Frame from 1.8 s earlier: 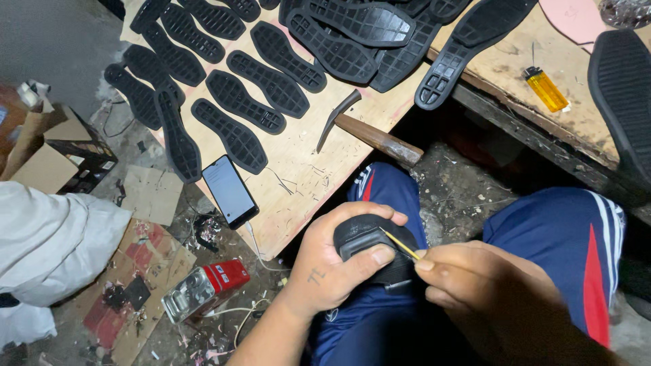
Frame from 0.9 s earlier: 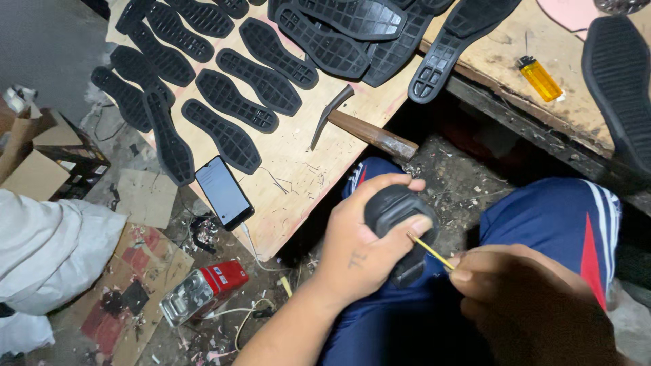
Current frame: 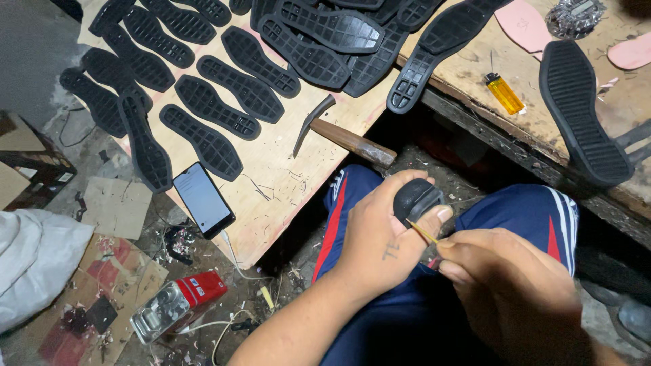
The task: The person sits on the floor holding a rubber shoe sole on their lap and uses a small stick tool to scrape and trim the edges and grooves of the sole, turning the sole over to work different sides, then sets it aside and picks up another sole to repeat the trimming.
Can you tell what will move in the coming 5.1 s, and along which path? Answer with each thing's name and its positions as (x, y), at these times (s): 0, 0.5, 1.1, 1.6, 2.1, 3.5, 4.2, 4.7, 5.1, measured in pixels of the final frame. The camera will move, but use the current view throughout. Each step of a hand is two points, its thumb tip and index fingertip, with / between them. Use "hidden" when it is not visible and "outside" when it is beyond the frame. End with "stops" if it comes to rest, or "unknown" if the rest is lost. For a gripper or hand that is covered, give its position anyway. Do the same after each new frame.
thin yellow stick tool: (423, 233) (428, 226) (433, 229) (418, 219) (409, 213) (394, 228) (377, 234) (381, 277) (396, 271)
black ribbed rubber sole: (432, 219) (434, 219) (437, 224) (403, 233) (361, 200) (353, 193) (322, 228) (311, 241) (313, 243)
black shoe with pink underside: (413, 203) (414, 206) (416, 211) (387, 206) (348, 215) (336, 203) (342, 220) (335, 222) (339, 226)
left hand: (445, 211)/(426, 180) (446, 217)/(429, 183) (450, 224)/(430, 186) (418, 201)/(406, 173) (363, 172)/(357, 152) (371, 205)/(335, 168) (336, 248)/(337, 217) (328, 273)/(340, 207) (331, 279)/(339, 209)
right hand: (445, 262)/(451, 251) (453, 260)/(461, 246) (461, 255)/(465, 243) (499, 234)/(483, 228) (378, 225)/(380, 203) (364, 238)/(386, 217) (388, 272)/(385, 248) (365, 283)/(361, 245) (359, 293)/(353, 259)

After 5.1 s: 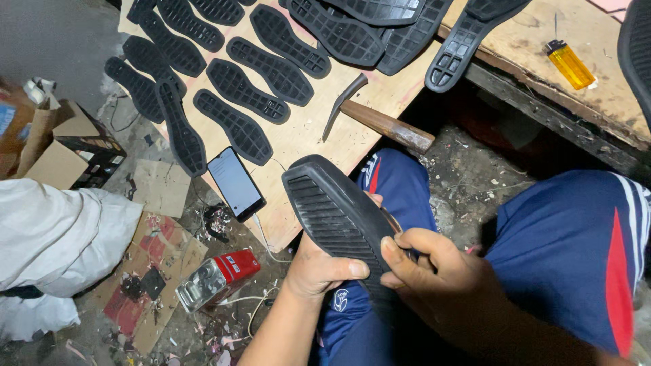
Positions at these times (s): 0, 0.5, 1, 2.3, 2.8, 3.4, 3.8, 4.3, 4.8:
thin yellow stick tool: (429, 265) (452, 258) (400, 242) (401, 256) (400, 268) (414, 273) (423, 277) (420, 273) (498, 265)
black ribbed rubber sole: (341, 232) (340, 235) (350, 237) (341, 231) (334, 221) (343, 226) (354, 227) (359, 226) (392, 225)
black shoe with pink underside: (368, 216) (373, 223) (378, 218) (376, 222) (377, 222) (378, 224) (391, 226) (398, 225) (424, 218)
left hand: (359, 270)/(368, 197) (368, 272)/(363, 197) (376, 281)/(372, 200) (370, 265)/(369, 212) (357, 249)/(354, 190) (345, 229)/(361, 192) (360, 239)/(368, 190) (373, 246)/(380, 209) (405, 258)/(396, 178)
right hand: (389, 284)/(382, 250) (438, 312)/(436, 292) (421, 305)/(417, 277) (417, 314)/(408, 297) (410, 327)/(407, 304) (493, 282)/(474, 261) (440, 333)/(437, 310) (435, 341)/(429, 318) (510, 285)/(502, 263)

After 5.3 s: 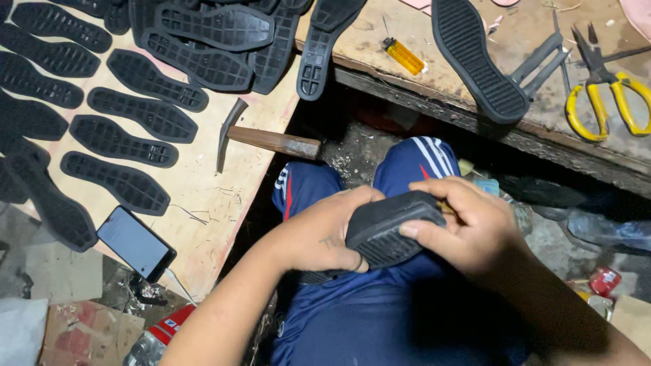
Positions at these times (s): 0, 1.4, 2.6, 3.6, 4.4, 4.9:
thin yellow stick tool: (445, 207) (459, 204) hidden (423, 178) (417, 177) (398, 192)
black ribbed rubber sole: (371, 247) (371, 238) (378, 186) (358, 188) (357, 186) (373, 211)
black shoe with pink underside: (374, 218) (375, 206) (378, 202) (358, 209) (357, 206) (370, 187)
left hand: (363, 271)/(387, 212) (390, 260)/(385, 214) (387, 210)/(391, 171) (323, 224)/(318, 174) (326, 215)/(322, 186) (357, 235)/(346, 182)
right hand: (415, 230)/(421, 191) (425, 217)/(436, 192) (425, 162)/(444, 151) (407, 190)/(410, 166) (405, 188)/(408, 164) (412, 214)/(420, 185)

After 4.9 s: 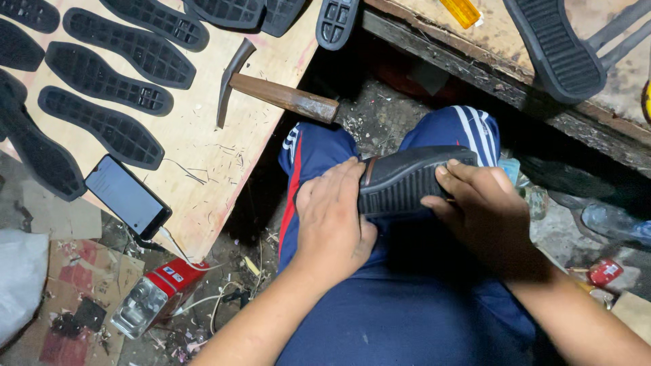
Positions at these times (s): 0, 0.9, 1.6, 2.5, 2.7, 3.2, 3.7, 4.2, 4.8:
thin yellow stick tool: (416, 179) (374, 204) (385, 198) (426, 182) (445, 180) (488, 177) (467, 196) (421, 193) (463, 179)
black ribbed rubber sole: (384, 197) (390, 194) (387, 193) (393, 197) (394, 198) (398, 203) stops
black shoe with pink underside: (384, 170) (384, 174) (382, 173) (387, 172) (386, 174) (394, 180) stops
left hand: (364, 222)/(358, 164) (379, 212)/(350, 168) (386, 207)/(349, 166) (390, 206)/(350, 167) (388, 208)/(349, 167) (415, 213)/(399, 157) (443, 195)/(415, 155) stops
right hand: (427, 204)/(441, 173) (397, 228)/(386, 213) (400, 217)/(397, 205) (442, 204)/(441, 195) (483, 183)/(480, 172) (453, 186)/(461, 154) (488, 200)/(477, 182) (442, 218)/(436, 201) (489, 205)/(481, 191)

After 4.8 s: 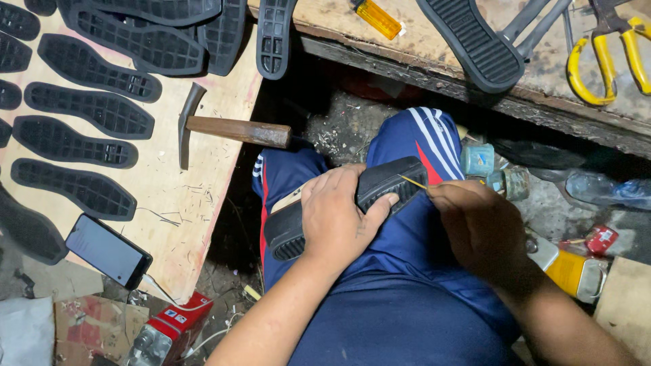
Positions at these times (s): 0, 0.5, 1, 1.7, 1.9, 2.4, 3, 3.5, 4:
thin yellow stick tool: (414, 182) (429, 181) hidden hidden hidden hidden hidden hidden hidden
black ribbed rubber sole: (354, 213) (353, 213) (391, 248) (447, 227) stops
black shoe with pink underside: (346, 195) (345, 195) (349, 205) (307, 174) (300, 167) (346, 137) hidden hidden hidden
left hand: (393, 199)/(364, 168) (393, 199)/(364, 168) (372, 211)/(363, 166) (300, 155)/(307, 129) (285, 143)/(290, 114) (298, 172)/(292, 140) (294, 174)/(285, 159) (306, 162)/(291, 148) (305, 163)/(293, 150)
right hand: (441, 204)/(433, 191) (459, 197)/(454, 193) (454, 222)/(446, 220) (528, 198)/(516, 188) (430, 239)/(405, 209) (432, 194)/(400, 169) unknown

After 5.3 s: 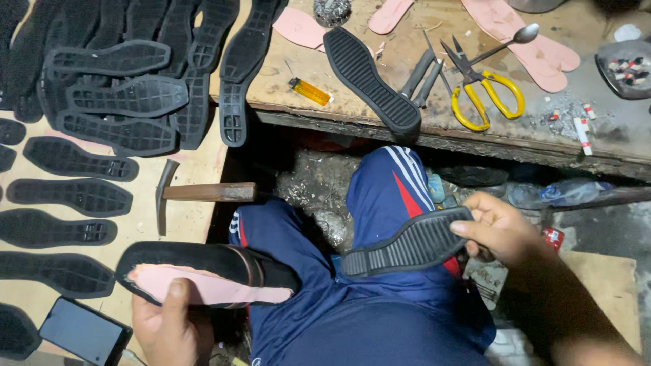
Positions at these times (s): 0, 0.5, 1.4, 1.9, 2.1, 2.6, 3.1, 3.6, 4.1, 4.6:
thin yellow stick tool: hidden (492, 169) (401, 230) (342, 270) (349, 284) (336, 271) (323, 259) hidden hidden hidden
black ribbed rubber sole: (409, 245) (486, 81) (473, 93) hidden hidden hidden hidden hidden hidden hidden
black shoe with pink underside: (206, 277) (190, 295) (201, 278) (192, 256) (189, 261) (172, 274) (168, 280) (171, 276) (199, 263) (185, 268)
black ribbed rubber sole: (371, 80) (371, 80) (370, 65) (267, 241) (275, 257) (240, 255) (240, 260) (236, 253) (210, 237) (193, 244)
left hand: (178, 282)/(173, 267) (179, 300)/(171, 265) (144, 274)/(151, 236) (122, 251)/(151, 221) (120, 261)/(147, 229) (162, 254)/(152, 232) (177, 259)/(156, 234) (182, 257)/(162, 232) (134, 228)/(134, 221) (178, 264)/(140, 241)
right hand: (458, 227)/(458, 218) (521, 113)/(524, 106) (407, 106)/(422, 103) (320, 222)/(318, 210) (315, 242)/(314, 239) (302, 272)/(300, 271) (303, 278)/(297, 277) (298, 274)/(291, 272) (285, 285)/(276, 238) (265, 297)/(252, 248)

